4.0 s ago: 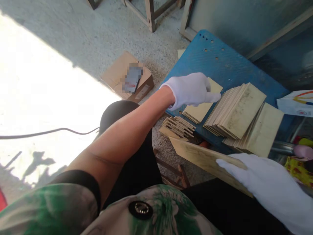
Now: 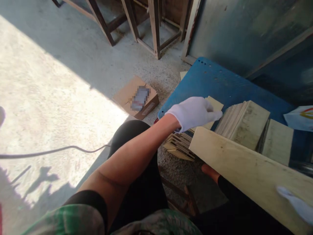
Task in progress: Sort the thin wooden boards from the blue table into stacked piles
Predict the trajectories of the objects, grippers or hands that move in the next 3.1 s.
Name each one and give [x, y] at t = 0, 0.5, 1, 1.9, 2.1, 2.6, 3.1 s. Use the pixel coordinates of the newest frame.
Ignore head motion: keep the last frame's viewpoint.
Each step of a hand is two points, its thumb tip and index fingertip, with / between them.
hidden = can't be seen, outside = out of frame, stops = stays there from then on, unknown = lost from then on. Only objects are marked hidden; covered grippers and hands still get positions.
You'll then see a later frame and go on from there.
thin wooden board: hidden [183, 167] [178, 158] [183, 157] stops
thin wooden board: [213, 110] [213, 110] [213, 110] [212, 117] [213, 116] stops
left hand: [223, 115]/[212, 121] [224, 125]/[213, 126] [218, 127]/[212, 128] [196, 134]/[197, 129] unknown

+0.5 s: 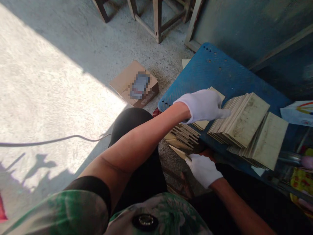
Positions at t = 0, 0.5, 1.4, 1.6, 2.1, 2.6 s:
thin wooden board: [182, 155] [176, 147] [181, 146] stops
thin wooden board: [210, 106] [210, 106] [214, 107] stops
left hand: [229, 114]/[217, 115] [222, 116]/[215, 118] [196, 124]/[197, 119] unknown
right hand: [187, 159]/[190, 162] [179, 149]/[183, 151] [204, 124]/[202, 127] [204, 125]/[200, 126] unknown

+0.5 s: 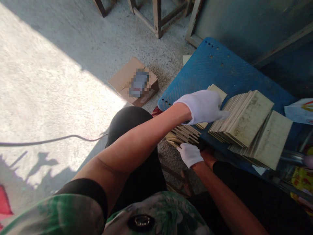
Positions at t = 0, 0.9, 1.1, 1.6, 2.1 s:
thin wooden board: [212, 103] [216, 106] [216, 105] stops
left hand: [224, 116]/[217, 117] [196, 123]/[197, 118] unknown
right hand: [179, 148]/[183, 150] [205, 123]/[202, 125] [204, 123]/[201, 125] unknown

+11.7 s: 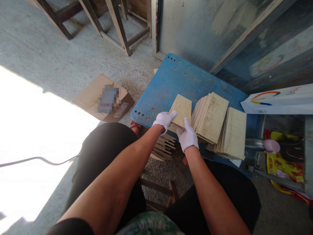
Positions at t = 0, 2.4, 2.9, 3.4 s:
thin wooden board: [180, 112] [177, 178] [155, 166] [152, 161]
left hand: [176, 112]/[174, 119] [158, 145]/[162, 137] [159, 143]/[161, 139] [164, 131]/[165, 131]
right hand: [186, 119]/[183, 117] [197, 182]/[191, 174] [153, 168]/[161, 169] [150, 160]/[155, 162]

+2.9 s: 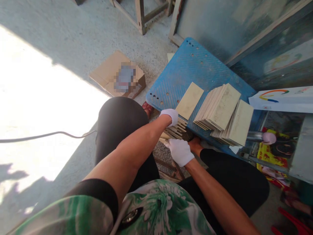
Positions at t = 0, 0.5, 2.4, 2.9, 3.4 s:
thin wooden board: [190, 101] [190, 101] [195, 96] [208, 96] [216, 143]
left hand: [172, 124]/[173, 121] [179, 113]/[178, 114] [187, 101]/[182, 107] [203, 99]/[196, 106] [208, 140]/[203, 143]
right hand: [167, 144]/[171, 146] [164, 137]/[166, 140] [193, 106]/[189, 108] [219, 107]/[210, 102] [215, 161]/[208, 147]

